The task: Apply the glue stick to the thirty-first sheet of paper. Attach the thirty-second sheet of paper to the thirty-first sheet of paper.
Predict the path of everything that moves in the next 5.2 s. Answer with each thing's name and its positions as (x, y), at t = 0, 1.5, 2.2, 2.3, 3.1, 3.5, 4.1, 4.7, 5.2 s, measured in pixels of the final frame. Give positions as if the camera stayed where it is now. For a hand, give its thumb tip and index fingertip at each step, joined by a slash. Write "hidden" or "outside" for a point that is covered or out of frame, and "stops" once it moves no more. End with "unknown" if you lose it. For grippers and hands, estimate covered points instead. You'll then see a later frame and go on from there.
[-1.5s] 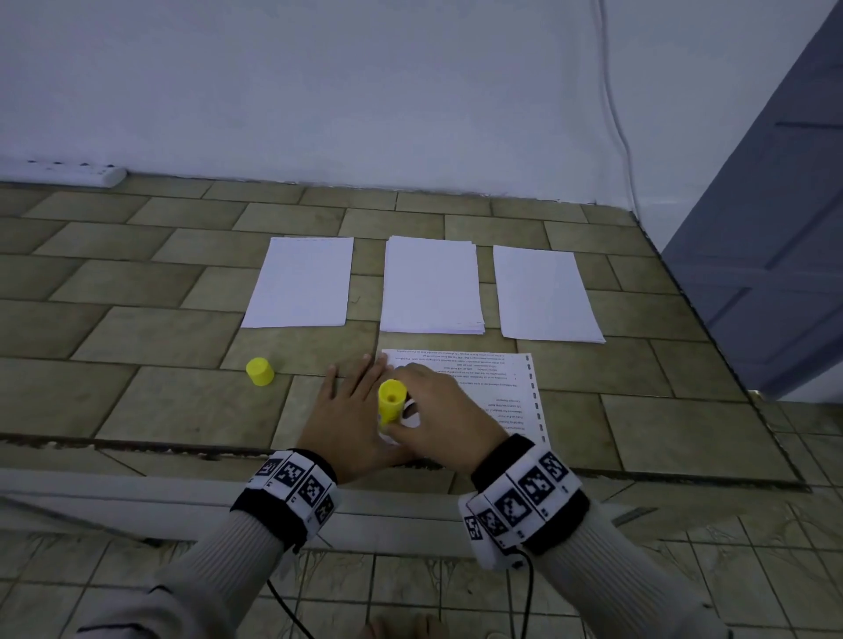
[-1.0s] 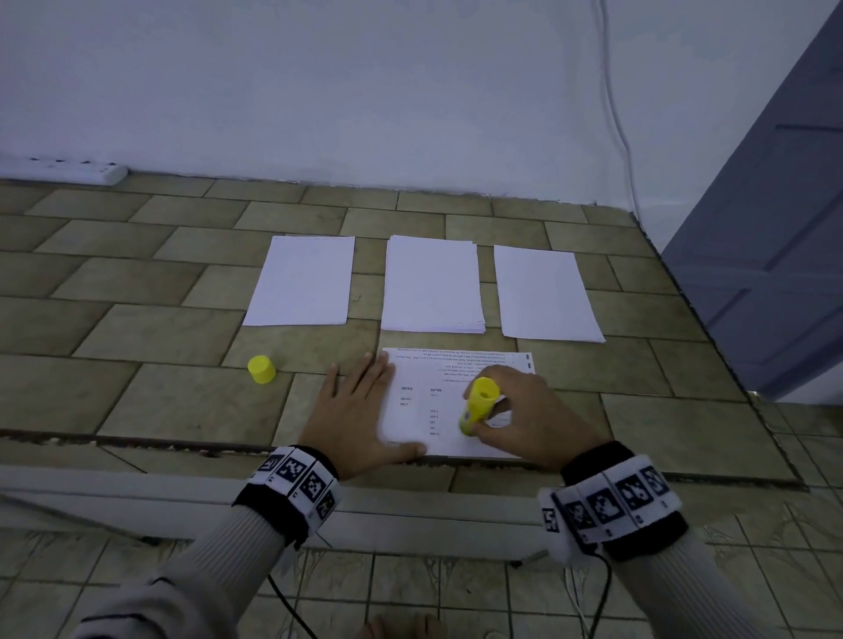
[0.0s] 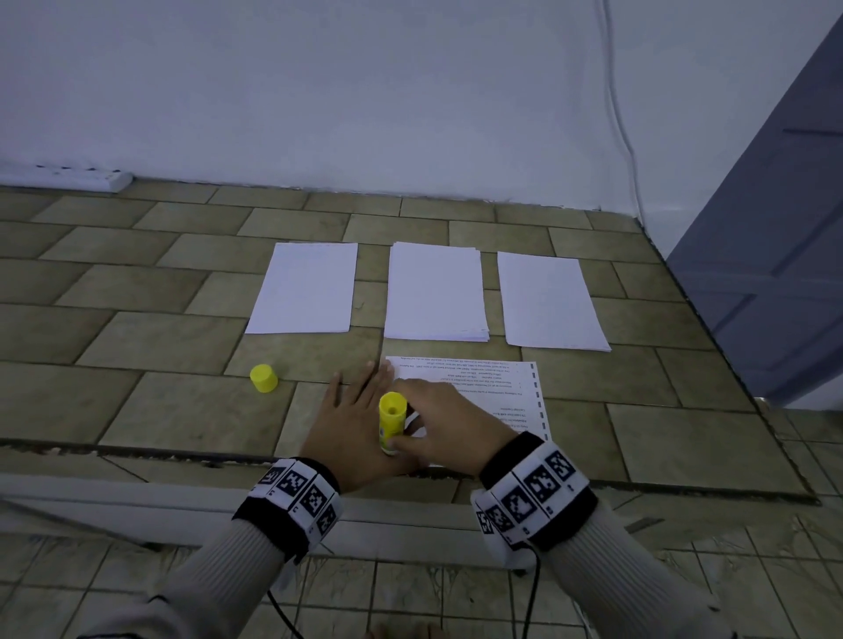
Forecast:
yellow glue stick: (391, 420) (459, 346) (550, 425) (554, 425) (549, 335) (591, 360) (620, 342) stops
left hand: (427, 448)/(401, 390) (425, 453)/(395, 371) (426, 452)/(394, 374) (427, 452)/(395, 374) (425, 452)/(395, 371) (426, 450)/(394, 371) (423, 444)/(391, 369) (418, 433)/(387, 366) (412, 426)/(387, 362)
right hand: (387, 440)/(383, 404) (458, 369)/(467, 355) (538, 447)/(532, 426) (540, 446)/(534, 425) (535, 355)/(549, 329) (581, 368)/(595, 351) (583, 384)/(609, 393) (517, 330)/(541, 321) (536, 309)/(548, 306)

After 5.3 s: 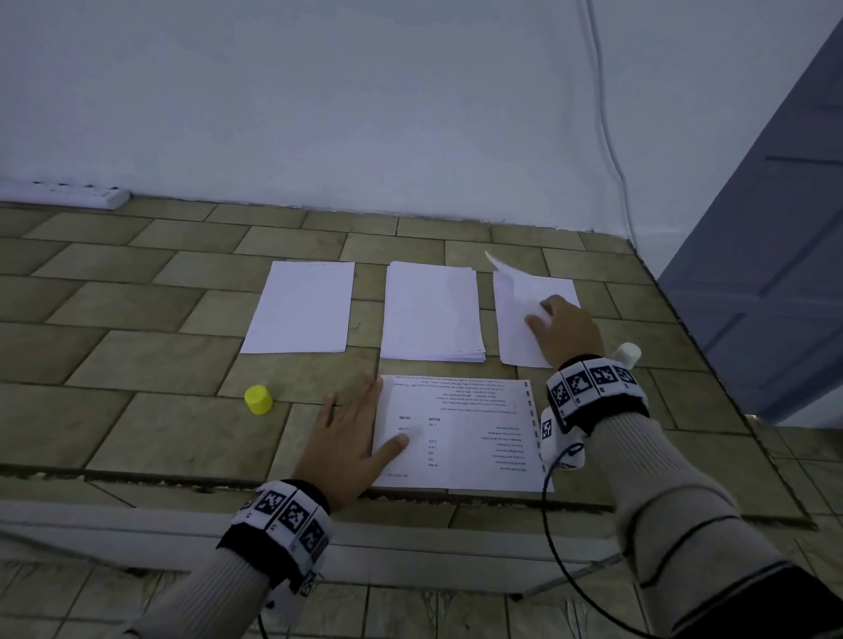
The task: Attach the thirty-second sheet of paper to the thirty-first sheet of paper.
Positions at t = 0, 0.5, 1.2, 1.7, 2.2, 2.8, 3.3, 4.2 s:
blank white sheet of paper: (532, 300) (438, 378) (456, 395) (462, 421) (462, 426) stops
left hand: (404, 434)/(380, 375) (365, 335)/(386, 353) (391, 411)/(384, 346) (395, 422)/(404, 403) (394, 433)/(401, 416) stops
right hand: (531, 314)/(545, 307) (494, 414)/(488, 385) (522, 422)/(521, 389) (531, 440)/(526, 412) (531, 447)/(525, 416) (536, 451)/(528, 416) (536, 457)/(530, 421) (536, 458)/(529, 421)

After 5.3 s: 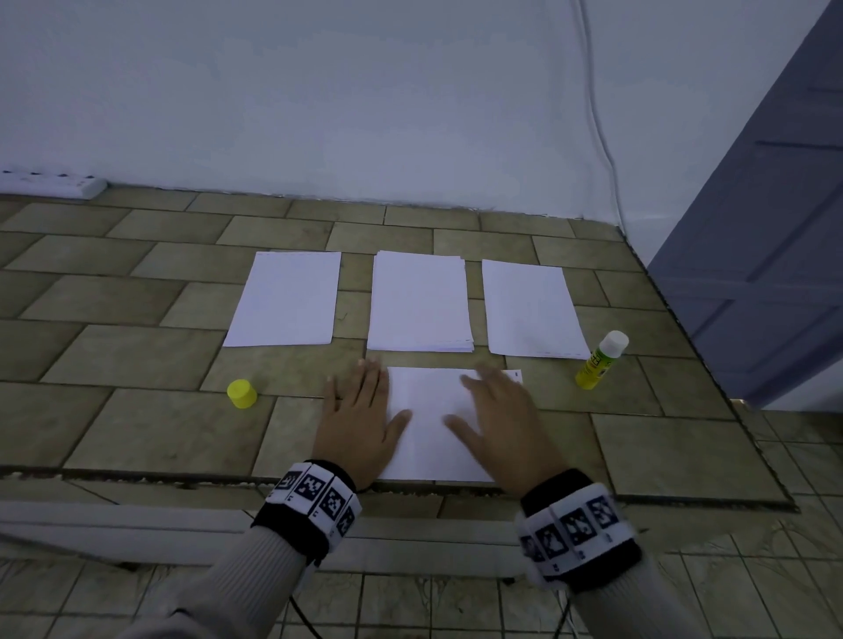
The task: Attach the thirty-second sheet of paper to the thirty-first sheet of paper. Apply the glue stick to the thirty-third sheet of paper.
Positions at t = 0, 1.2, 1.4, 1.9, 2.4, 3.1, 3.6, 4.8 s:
blank white sheet of paper: (441, 422) (441, 422) (441, 422) (441, 422) (448, 425) (464, 297) (423, 293) (418, 297)
left hand: (407, 403)/(381, 369) (403, 408)/(381, 371) (402, 408)/(382, 368) (405, 404)/(382, 371) (408, 408)/(382, 373) (412, 410)/(377, 363) (411, 409)/(379, 365) (378, 359)/(360, 325)
right hand: (441, 411)/(458, 372) (427, 412)/(439, 370) (494, 409)/(506, 371) (480, 408)/(475, 375) (493, 383)/(496, 373) (549, 282)/(534, 276) (461, 323)/(462, 309) (529, 287)/(536, 269)

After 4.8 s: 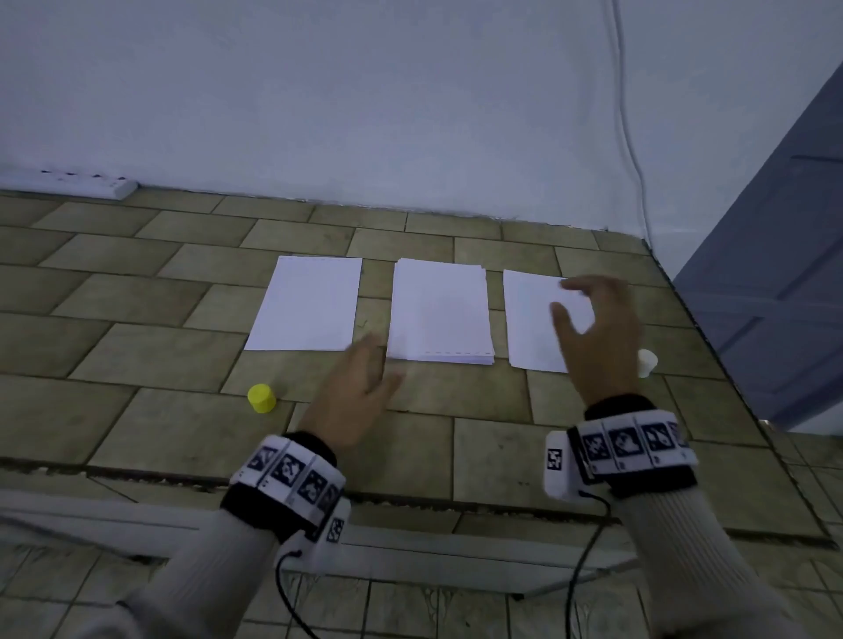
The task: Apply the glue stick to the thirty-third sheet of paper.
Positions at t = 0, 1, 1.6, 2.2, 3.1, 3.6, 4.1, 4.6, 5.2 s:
yellow glue stick: (644, 365) (623, 377) (624, 378) (601, 383) (486, 380) (421, 362) (424, 360) (555, 372) (405, 403)
white sheet with dashed edge: (307, 303) (308, 298) (312, 275) (473, 431) (461, 464) stops
left hand: (398, 369)/(381, 334) (336, 333)/(306, 333) (328, 294)/(304, 295) (426, 462)/(449, 419) (427, 451)/(401, 390) (429, 457)/(403, 391) (428, 459)/(401, 391) (428, 459)/(400, 390) (429, 457)/(404, 385)
right hand: (556, 302)/(564, 284) (613, 368)/(631, 371) (612, 368)/(630, 369) (590, 387)/(611, 372) (462, 389)/(490, 352) (415, 377)/(419, 343) (421, 376)/(427, 356) (541, 387)/(555, 376) (399, 418)/(405, 400)

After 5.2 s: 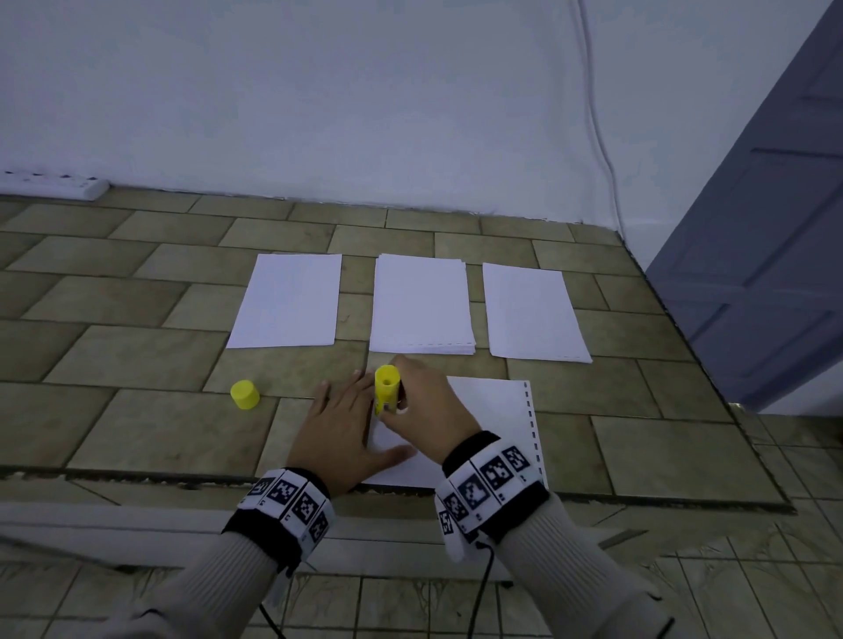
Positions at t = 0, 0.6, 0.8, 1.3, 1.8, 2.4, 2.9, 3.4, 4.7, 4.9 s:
yellow glue stick: (387, 390) (521, 393) (552, 396) (395, 421) (457, 429) (551, 424) (389, 429) (392, 359) (450, 354) (453, 351)
left hand: (413, 443)/(388, 376) (411, 444)/(380, 376) (412, 445)/(387, 386) (414, 462)/(385, 381) (416, 473)/(383, 379) (417, 472)/(382, 377) (414, 466)/(387, 386) (418, 474)/(378, 374) (414, 454)/(377, 376) (414, 453)/(376, 375)
right hand: (383, 407)/(388, 390) (512, 403)/(523, 407) (538, 412)/(551, 408) (386, 440)/(395, 420) (447, 451)/(454, 431) (533, 445)/(548, 431) (381, 448)/(381, 417) (391, 380)/(393, 357) (448, 376)/(454, 361) (450, 372)/(458, 359)

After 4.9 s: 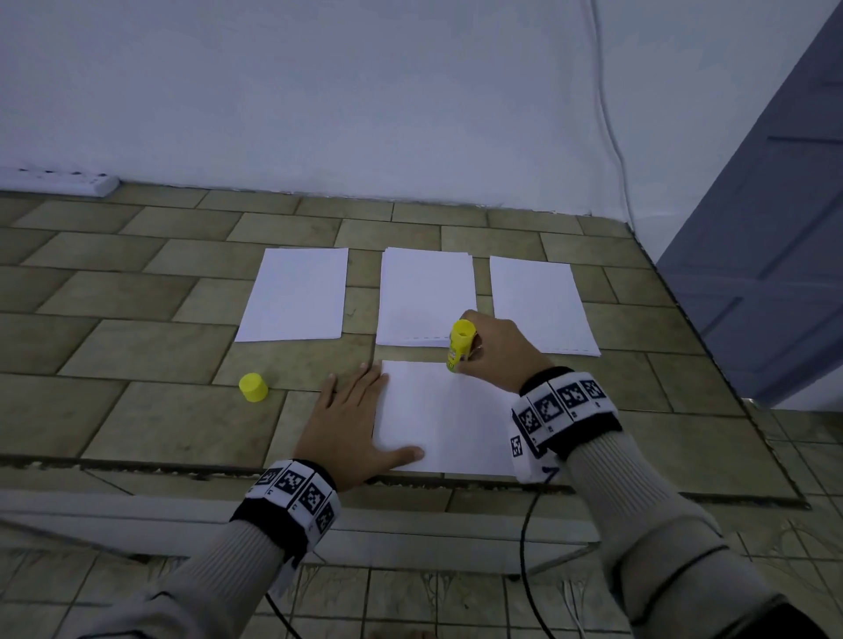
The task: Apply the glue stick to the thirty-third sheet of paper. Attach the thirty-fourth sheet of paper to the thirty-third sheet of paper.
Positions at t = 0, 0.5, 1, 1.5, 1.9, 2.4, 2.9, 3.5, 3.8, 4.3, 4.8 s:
yellow glue stick: (460, 344) (550, 431) (550, 395) (536, 340) (554, 382) (612, 356) (619, 345) stops
blank white sheet of paper: (540, 304) (540, 304) (540, 304) (540, 304) (540, 304) (540, 304) (540, 304) (535, 297) (528, 262) (431, 348) (451, 365)
left hand: (420, 446)/(383, 368) (421, 445)/(383, 370) (422, 448)/(382, 370) (421, 447)/(383, 369) (422, 448)/(383, 368) (417, 442)/(381, 368) (415, 436)/(380, 366) (409, 434)/(383, 367) (407, 424)/(385, 364) (346, 318)/(366, 324) (390, 394)/(399, 359)
right hand: (457, 365)/(464, 352) (532, 452)/(532, 432) (532, 417)/(539, 401) (522, 362)/(528, 333) (554, 393)/(561, 375) (599, 367)/(627, 349) (530, 377)/(540, 389) (516, 335)/(530, 325) (534, 285)/(545, 279) (486, 380)/(476, 349) (529, 392)/(518, 367)

